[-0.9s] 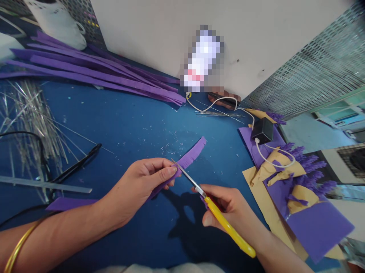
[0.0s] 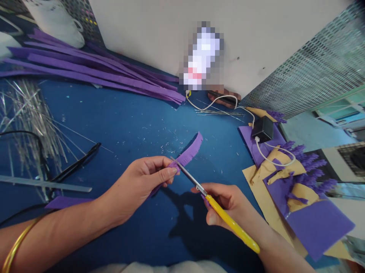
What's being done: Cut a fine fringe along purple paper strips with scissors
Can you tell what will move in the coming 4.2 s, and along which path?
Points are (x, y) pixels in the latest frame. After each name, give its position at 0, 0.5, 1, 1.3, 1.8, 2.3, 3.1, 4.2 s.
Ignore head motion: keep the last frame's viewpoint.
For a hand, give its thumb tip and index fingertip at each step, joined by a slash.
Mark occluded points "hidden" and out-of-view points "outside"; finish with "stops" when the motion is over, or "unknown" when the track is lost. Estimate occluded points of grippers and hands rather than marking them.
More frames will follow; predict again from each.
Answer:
right hand: (199, 222)/(191, 200) (196, 225)/(191, 203) (190, 214)/(192, 189) (192, 215)/(192, 185) (191, 210)/(193, 185) (191, 211)/(192, 186) (192, 220)/(199, 211) (191, 215)/(193, 184)

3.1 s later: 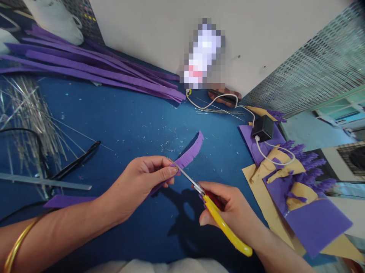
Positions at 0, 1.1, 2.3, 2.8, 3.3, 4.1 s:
left hand: (183, 169)/(178, 179) (179, 166)/(177, 172) (179, 169)/(176, 178) (180, 169)/(176, 178) (183, 168)/(179, 174) (180, 167)/(178, 170)
right hand: (191, 218)/(199, 209) (191, 213)/(193, 183) (190, 209)/(191, 182) (189, 212)/(192, 195) (191, 210)/(195, 197) (190, 212)/(192, 185)

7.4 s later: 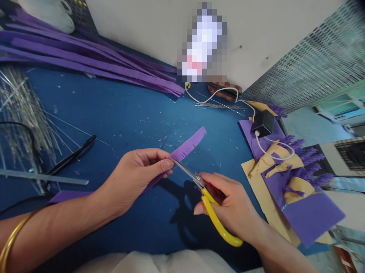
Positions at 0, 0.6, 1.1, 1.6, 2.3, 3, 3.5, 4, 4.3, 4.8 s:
left hand: (179, 163)/(177, 165) (180, 165)/(178, 168) (180, 164)/(175, 170) (181, 164)/(177, 169) (178, 161)/(176, 163) (179, 162)/(176, 164) (180, 164)/(177, 169) (180, 164)/(177, 169) (181, 165)/(177, 173) (180, 165)/(176, 173)
right hand: (187, 212)/(192, 183) (188, 204)/(190, 181) (189, 206)/(194, 192) (189, 210)/(195, 194) (188, 210)/(192, 177) (190, 203)/(192, 180) (187, 204)/(191, 180) stops

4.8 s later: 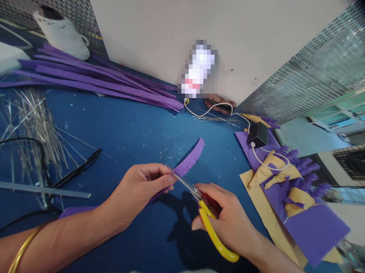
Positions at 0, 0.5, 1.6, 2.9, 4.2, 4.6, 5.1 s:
left hand: (180, 177)/(177, 185) (181, 177)/(176, 185) (179, 173)/(175, 184) (179, 173)/(176, 177) (181, 176)/(177, 183) (181, 177)/(178, 183) (181, 173)/(178, 180)
right hand: (187, 219)/(189, 193) (187, 220)/(190, 193) (187, 220)/(190, 200) (189, 222)/(190, 188) (186, 226)/(191, 190) (187, 222)/(191, 192) (190, 229)/(200, 219)

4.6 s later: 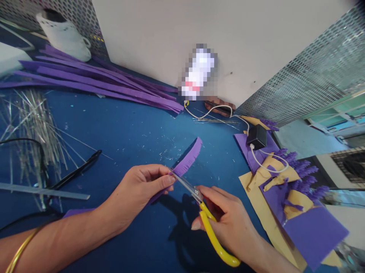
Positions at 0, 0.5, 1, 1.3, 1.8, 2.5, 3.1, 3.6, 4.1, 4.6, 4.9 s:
right hand: (186, 225)/(190, 194) (190, 231)/(200, 221) (187, 223)/(192, 208) (187, 225)/(192, 209) (189, 224)/(191, 193) (188, 220)/(191, 199) (186, 221)/(189, 192) (187, 224)/(190, 207) (188, 230)/(196, 216) (187, 222)/(190, 197) (186, 228)/(191, 193)

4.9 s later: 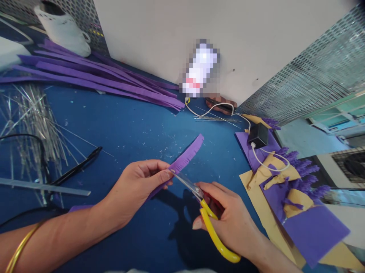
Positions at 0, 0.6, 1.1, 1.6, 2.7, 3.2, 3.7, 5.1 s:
right hand: (186, 225)/(191, 191) (187, 222)/(191, 191) (184, 222)/(191, 190) (186, 218)/(189, 195) (188, 218)/(192, 200) (189, 218)/(191, 191) (188, 216)/(191, 194) (193, 230)/(194, 213)

